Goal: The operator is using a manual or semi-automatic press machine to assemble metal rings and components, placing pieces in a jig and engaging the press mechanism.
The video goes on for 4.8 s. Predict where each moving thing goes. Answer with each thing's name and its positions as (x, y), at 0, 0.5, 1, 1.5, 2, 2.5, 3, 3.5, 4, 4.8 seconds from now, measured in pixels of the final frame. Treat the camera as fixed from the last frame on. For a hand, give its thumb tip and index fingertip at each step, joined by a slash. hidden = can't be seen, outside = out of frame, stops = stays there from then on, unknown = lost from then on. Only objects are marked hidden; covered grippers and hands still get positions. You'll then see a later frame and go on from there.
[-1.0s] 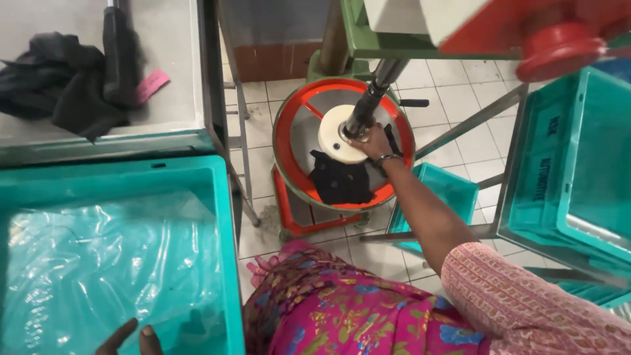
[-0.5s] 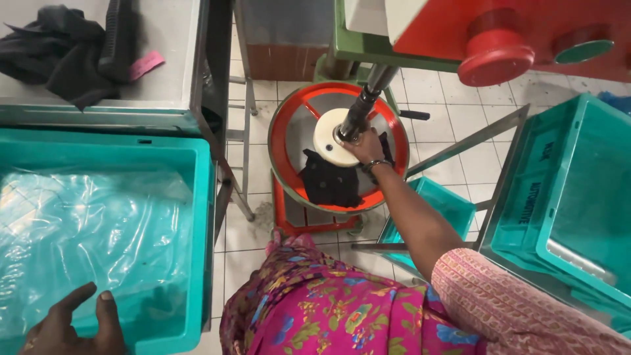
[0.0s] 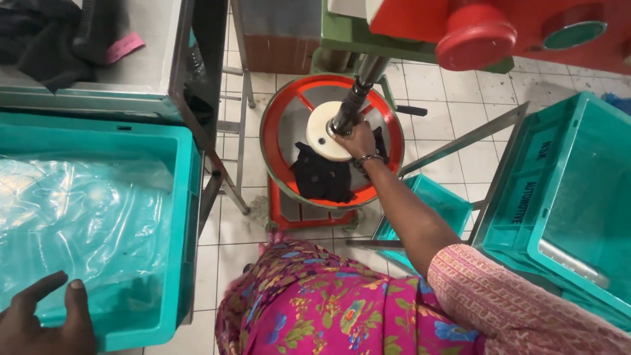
left hand: (75, 298)/(58, 295) (76, 293)/(55, 291) (75, 301)/(55, 298) (74, 304)/(60, 299) (71, 304)/(56, 299) (69, 305)/(53, 303) (67, 308)/(54, 304) (67, 287)/(43, 286) (64, 297)/(49, 295) (62, 295)/(46, 296)

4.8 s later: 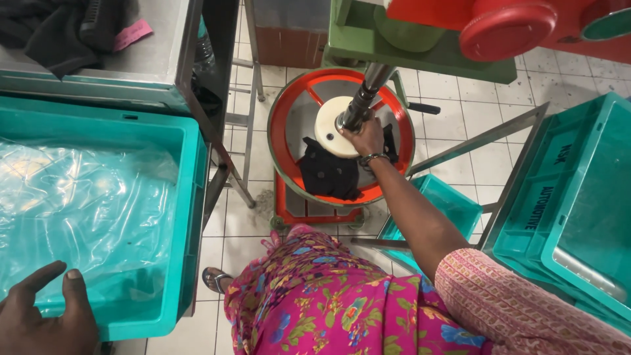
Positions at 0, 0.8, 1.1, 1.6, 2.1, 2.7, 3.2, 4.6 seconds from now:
left hand: (72, 281)/(57, 282) (72, 281)/(57, 283) (74, 284)/(56, 284) (73, 282)/(53, 282) (72, 285)/(53, 286) (75, 286)/(53, 284) (74, 288)/(57, 287) (79, 271)/(64, 270)

